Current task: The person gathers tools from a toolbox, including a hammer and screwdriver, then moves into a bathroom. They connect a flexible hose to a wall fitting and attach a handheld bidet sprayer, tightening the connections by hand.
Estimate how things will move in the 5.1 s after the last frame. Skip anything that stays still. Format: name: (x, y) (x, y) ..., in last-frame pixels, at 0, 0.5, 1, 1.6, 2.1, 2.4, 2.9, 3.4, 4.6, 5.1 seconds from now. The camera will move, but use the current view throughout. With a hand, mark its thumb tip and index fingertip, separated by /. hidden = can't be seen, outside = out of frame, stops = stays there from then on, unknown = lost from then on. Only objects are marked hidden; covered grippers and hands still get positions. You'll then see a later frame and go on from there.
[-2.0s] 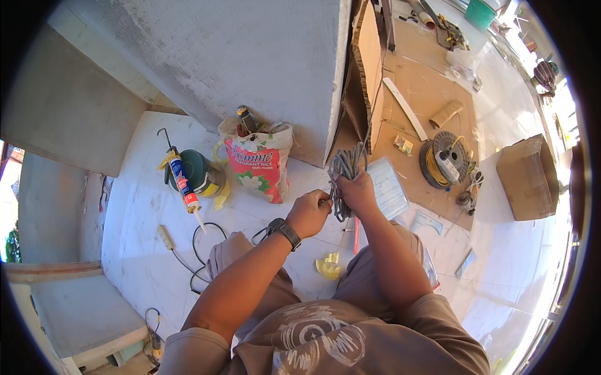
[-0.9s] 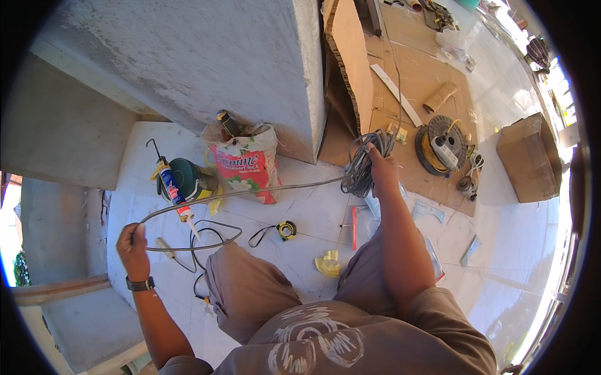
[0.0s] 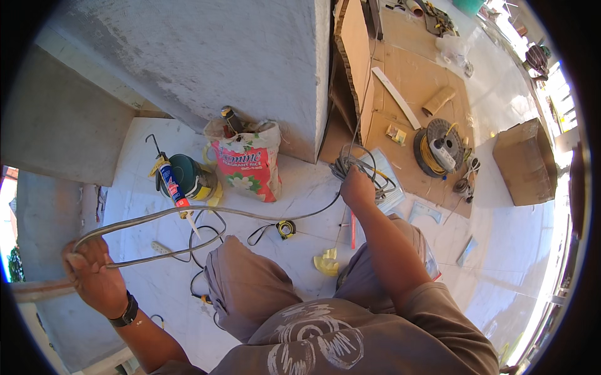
coil of gray cable: (362, 174) (362, 178) (391, 146) (371, 156) (336, 153) (342, 44) hidden hidden hidden (291, 11)
left hand: (71, 258)/(82, 245) (89, 263)/(95, 265) (108, 313)/(110, 317) (118, 292)/(119, 294) (61, 264)/(65, 263) unknown
right hand: (350, 182)/(353, 177) (373, 167)/(372, 169) (425, 122)/(421, 122) (413, 130)/(414, 135) (405, 127)/(408, 134) (422, 121)/(424, 128) (472, 109)/(481, 120) (490, 100)/(487, 102) (407, 18)/(409, 19) outside

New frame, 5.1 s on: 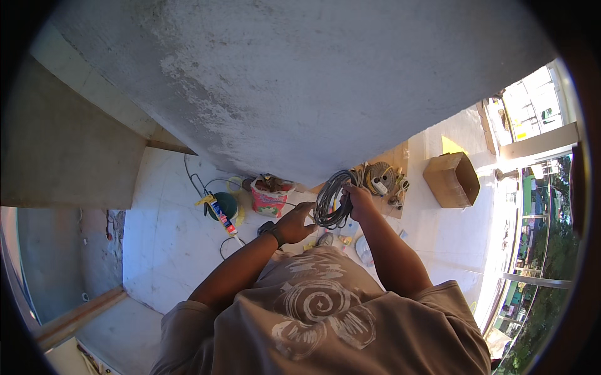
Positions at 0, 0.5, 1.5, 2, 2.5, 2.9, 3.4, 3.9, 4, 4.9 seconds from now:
coil of gray cable: (334, 199) (350, 195) (359, 195) (379, 204) (392, 185) (343, 196) (345, 195) (353, 199) stops
left hand: (314, 228)/(312, 202) (328, 232)/(309, 205) (365, 218)/(363, 215) (231, 179)/(229, 176) (48, 93)/(41, 90) (129, 230)/(123, 224) (336, 187)/(342, 194) (353, 184)/(360, 195) (354, 185)/(360, 194) (362, 186)/(357, 194)
right hand: (343, 183)/(345, 188) (351, 185)/(351, 186) (368, 178)/(359, 186) (375, 197)/(376, 198) (398, 175)/(397, 178) (357, 189)/(357, 190) (346, 192)/(341, 193) (357, 216)/(361, 199) (358, 217)/(362, 201) (369, 211)/(367, 205)

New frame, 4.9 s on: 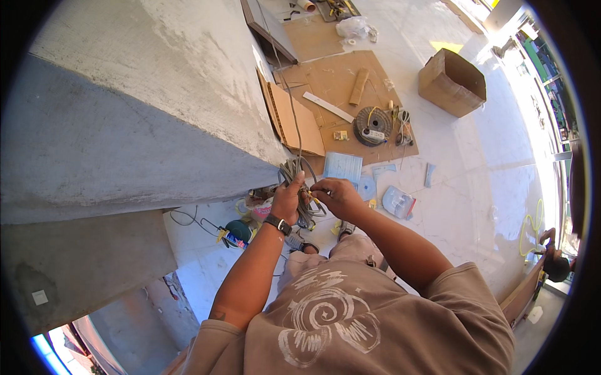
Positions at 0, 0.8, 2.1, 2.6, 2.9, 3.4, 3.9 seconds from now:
left hand: (300, 173)/(303, 182) (301, 173)/(309, 188) (298, 169)/(307, 182) (310, 180)/(306, 185) (306, 175)/(309, 182) (303, 167)/(311, 176) (325, 183)/(317, 186)
right hand: (317, 196)/(314, 190) (307, 190)/(314, 195) (311, 198)/(315, 190) (315, 187)/(314, 201) (321, 194)/(323, 183) (313, 182)/(319, 189) (336, 197)/(331, 206)

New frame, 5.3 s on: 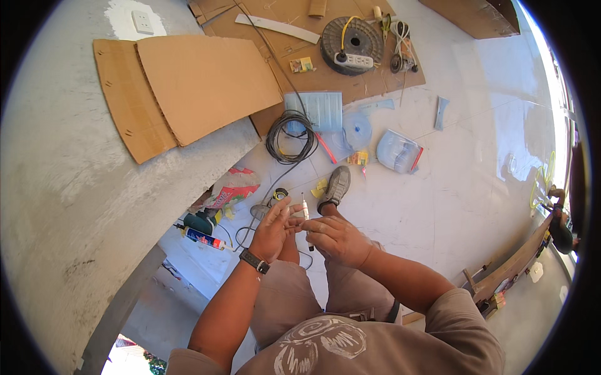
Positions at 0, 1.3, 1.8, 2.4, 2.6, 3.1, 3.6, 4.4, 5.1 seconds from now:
white marker with black end: (307, 222) (366, 178) (472, 241) outside outside outside outside hidden hidden
left hand: (283, 209)/(291, 202) (305, 161)/(300, 160) (397, 283)/(397, 257) outside outside outside outside unknown
right hand: (317, 242)/(309, 234) (378, 174)/(376, 174) (499, 239)/(493, 215) outside outside outside outside unknown

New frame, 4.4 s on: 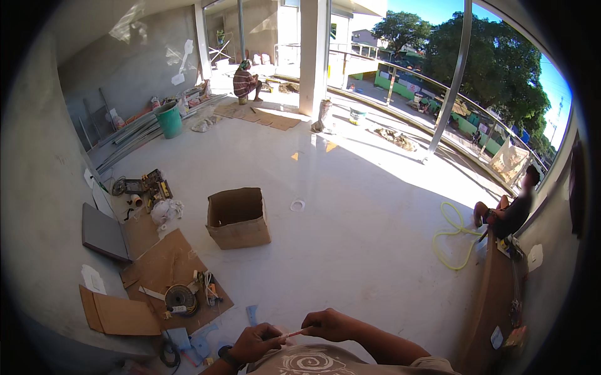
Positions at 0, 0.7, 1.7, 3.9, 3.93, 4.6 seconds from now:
white marker with black end: (293, 334) (318, 170) (220, 146) (111, 146) (109, 147) (92, 152)
left hand: (281, 338)/(282, 334) (313, 170)/(314, 171) (222, 144)/(222, 151) (114, 143)/(115, 146) (111, 144)/(113, 147) (93, 149)/(94, 151)
right hand: (305, 331)/(305, 328) (322, 169)/(323, 170) (295, 148)/(298, 151) (148, 125)/(149, 125) (146, 126)/(148, 126) (99, 137)/(100, 138)

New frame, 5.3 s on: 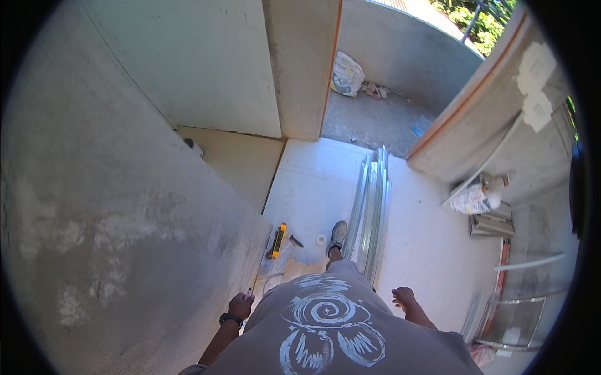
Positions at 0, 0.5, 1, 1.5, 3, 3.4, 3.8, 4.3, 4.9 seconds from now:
white marker with black end: (248, 294) (272, 244) (275, 220) (269, 198) (204, 179) (208, 173) (207, 176) (210, 176) (276, 153)
hammer with pale wooden handle: hidden hidden (225, 253) (225, 253) (225, 253) (225, 253) (226, 257) (209, 249) (241, 164)
left hand: (253, 298)/(246, 302) (278, 246)/(277, 257) (278, 216)/(283, 229) (269, 190)/(281, 200) (201, 189)/(210, 183) (201, 188)/(211, 184) (197, 188)/(212, 183) (204, 188)/(216, 192) (265, 155)/(266, 150)
right hand: (391, 293)/(392, 296) (380, 171)/(383, 172) (364, 141)/(364, 140) (266, 102)/(268, 102) (215, 228)/(216, 227) (242, 244)/(241, 250) (251, 257)/(246, 261) (214, 234)/(213, 236) (226, 164)/(222, 163)

